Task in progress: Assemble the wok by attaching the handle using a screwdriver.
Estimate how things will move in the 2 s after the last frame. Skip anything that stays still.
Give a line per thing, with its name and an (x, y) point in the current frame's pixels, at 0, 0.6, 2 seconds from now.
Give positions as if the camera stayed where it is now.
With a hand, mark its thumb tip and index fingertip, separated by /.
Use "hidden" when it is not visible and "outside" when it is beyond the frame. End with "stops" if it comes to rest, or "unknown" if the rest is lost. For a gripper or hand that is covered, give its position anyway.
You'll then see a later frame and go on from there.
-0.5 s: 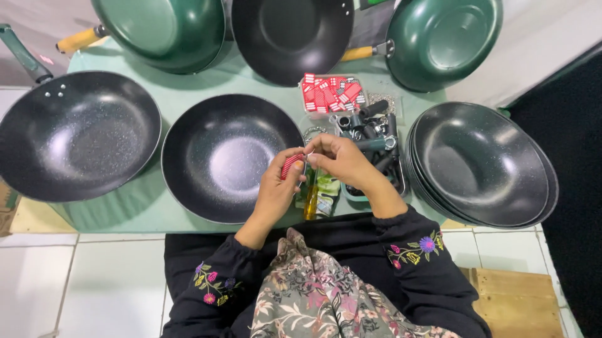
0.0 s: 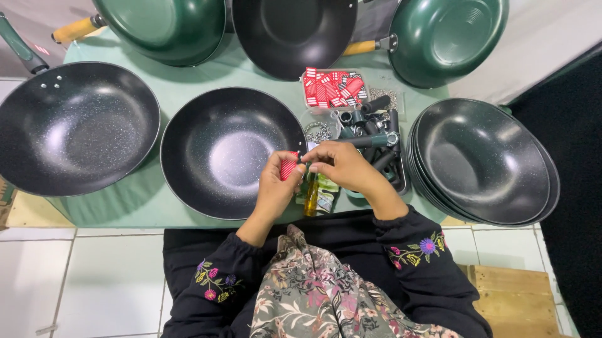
red patterned card with white back: (290, 166) (299, 181) (303, 184)
left hand: (301, 167)/(296, 160) (296, 171)/(304, 167) (300, 173)/(309, 169)
right hand: (309, 166)/(305, 161) (313, 152)/(308, 146) (305, 158)/(302, 152)

